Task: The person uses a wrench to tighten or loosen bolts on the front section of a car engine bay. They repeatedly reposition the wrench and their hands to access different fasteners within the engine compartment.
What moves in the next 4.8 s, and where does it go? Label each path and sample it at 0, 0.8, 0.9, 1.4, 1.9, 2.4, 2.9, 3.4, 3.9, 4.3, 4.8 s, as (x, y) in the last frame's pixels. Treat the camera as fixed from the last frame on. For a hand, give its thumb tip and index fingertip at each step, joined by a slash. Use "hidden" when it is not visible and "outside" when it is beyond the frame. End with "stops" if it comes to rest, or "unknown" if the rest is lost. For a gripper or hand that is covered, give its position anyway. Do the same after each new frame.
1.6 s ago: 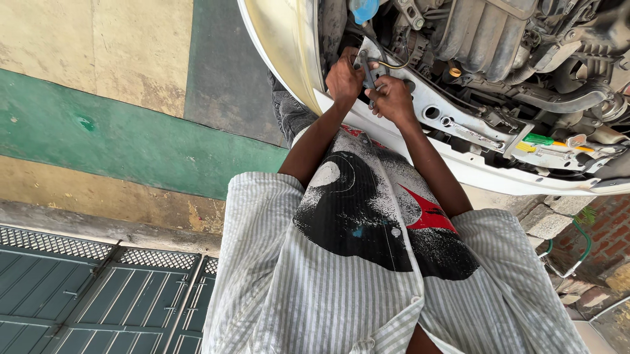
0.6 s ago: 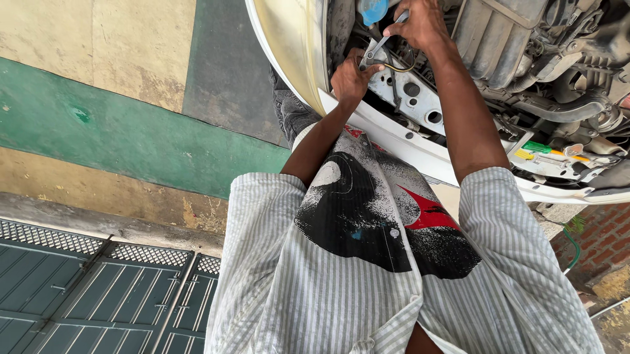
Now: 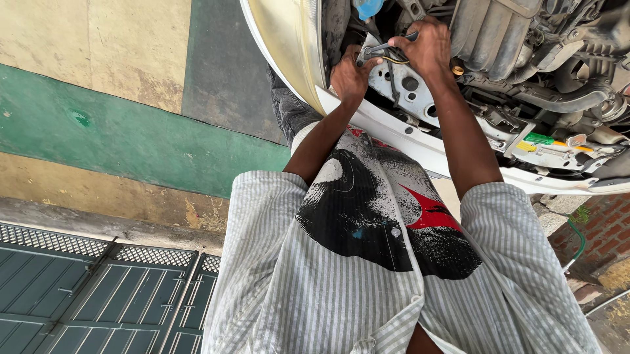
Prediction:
metal ring wrench: (390, 44) (392, 47) (393, 39) (385, 35) (382, 38) (381, 37) (390, 55) (369, 71) (388, 36) (388, 40) (385, 61)
left hand: (385, 60)/(359, 51) (386, 61)/(362, 52) (386, 62)/(362, 52) (385, 62)/(361, 51) (385, 64)/(361, 53) (384, 65)/(360, 54) (383, 64)/(360, 55) (367, 63)/(359, 51) (385, 65)/(360, 54) (385, 64)/(360, 54) (379, 62)/(359, 51)
right hand: (390, 43)/(413, 31) (399, 46)/(402, 41) (400, 36)/(402, 32) (394, 25)/(394, 21) (387, 30)/(389, 22) (387, 28)/(396, 18) (395, 53)/(410, 51) (374, 73)/(374, 72) (403, 31)/(395, 31) (398, 36)/(400, 33) (386, 66)/(395, 68)

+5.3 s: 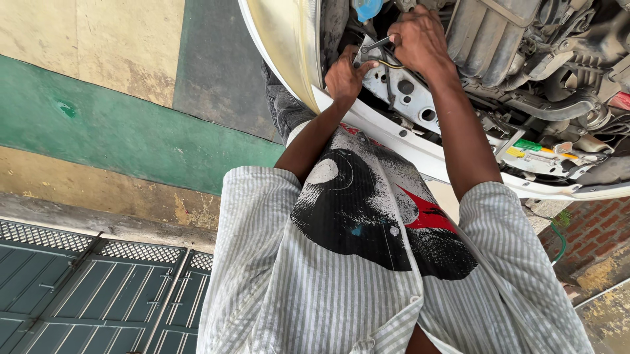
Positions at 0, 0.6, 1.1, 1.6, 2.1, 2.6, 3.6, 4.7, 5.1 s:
metal ring wrench: (384, 41) (381, 40) (383, 64) (386, 49) (382, 38) (381, 37) (389, 48) (383, 43) (374, 67)
right hand: (399, 39)/(392, 37) (391, 36)/(392, 31) (383, 71)/(393, 66) (399, 47)/(391, 43) (387, 30)/(393, 21) (386, 29)/(398, 19) (395, 50)/(397, 46) (387, 42)/(403, 32) (370, 75)/(383, 81)

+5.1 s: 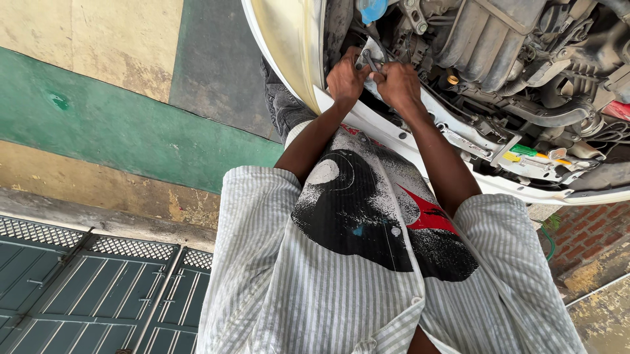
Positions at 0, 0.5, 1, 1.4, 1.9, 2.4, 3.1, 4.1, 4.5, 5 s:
metal ring wrench: (374, 69) (389, 49) (385, 39) (385, 40) (379, 68) (387, 42) (389, 49) (387, 40) stops
left hand: (370, 67)/(359, 54) (383, 68)/(359, 57) (383, 68)/(359, 56) (384, 68)/(360, 55) (376, 66)/(359, 52) (382, 67)/(359, 55) stops
right hand: (370, 76)/(383, 83) (410, 47)/(396, 45) (400, 38)/(394, 28) (395, 37)/(397, 32) (381, 76)/(388, 68) (404, 38)/(394, 36) (398, 44)/(395, 43) (403, 32)/(395, 32) (395, 30)/(389, 30) (396, 33)/(396, 28)

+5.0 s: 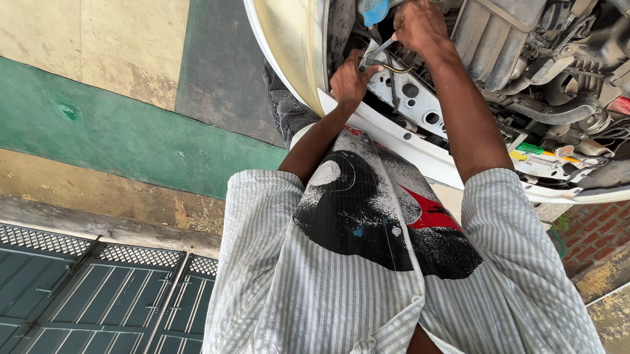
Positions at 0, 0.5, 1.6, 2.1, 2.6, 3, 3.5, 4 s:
metal ring wrench: (388, 42) (386, 67) (388, 39) (391, 54) (379, 71) (394, 44) (383, 42) (387, 48)
right hand: (397, 35)/(397, 30) (387, 77)/(392, 74) (389, 31)/(401, 23) (398, 50)/(410, 49) (387, 74)/(387, 74) (405, 38)/(398, 37) (394, 39)/(397, 30) (403, 42)/(397, 41)

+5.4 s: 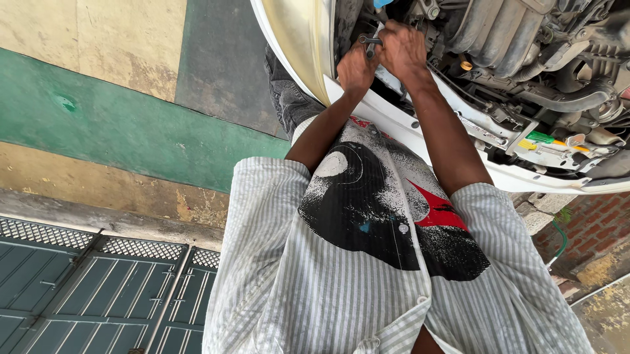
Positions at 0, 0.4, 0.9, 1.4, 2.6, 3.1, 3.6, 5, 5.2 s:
metal ring wrench: (376, 41) (366, 42) (367, 36) (368, 32) (375, 26) (393, 18) (376, 39) hidden (380, 31)
left hand: (377, 53)/(364, 40) (376, 52)/(365, 37) (374, 55)/(364, 42) (375, 55)/(363, 37) (368, 45)/(365, 42) (390, 51)/(364, 41) stops
right hand: (379, 47)/(382, 37) (381, 43)/(383, 35) (373, 43)/(387, 49) (376, 46)/(384, 39) (369, 39)/(379, 51) (395, 17)/(398, 18) (375, 36)/(394, 21) unknown

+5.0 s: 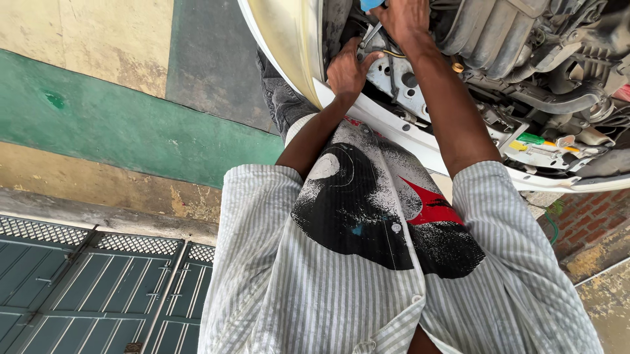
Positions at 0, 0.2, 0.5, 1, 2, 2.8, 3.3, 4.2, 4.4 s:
metal ring wrench: hidden (379, 27) (388, 29) (388, 24) (391, 22) (395, 33) (382, 51) (386, 30) (387, 31)

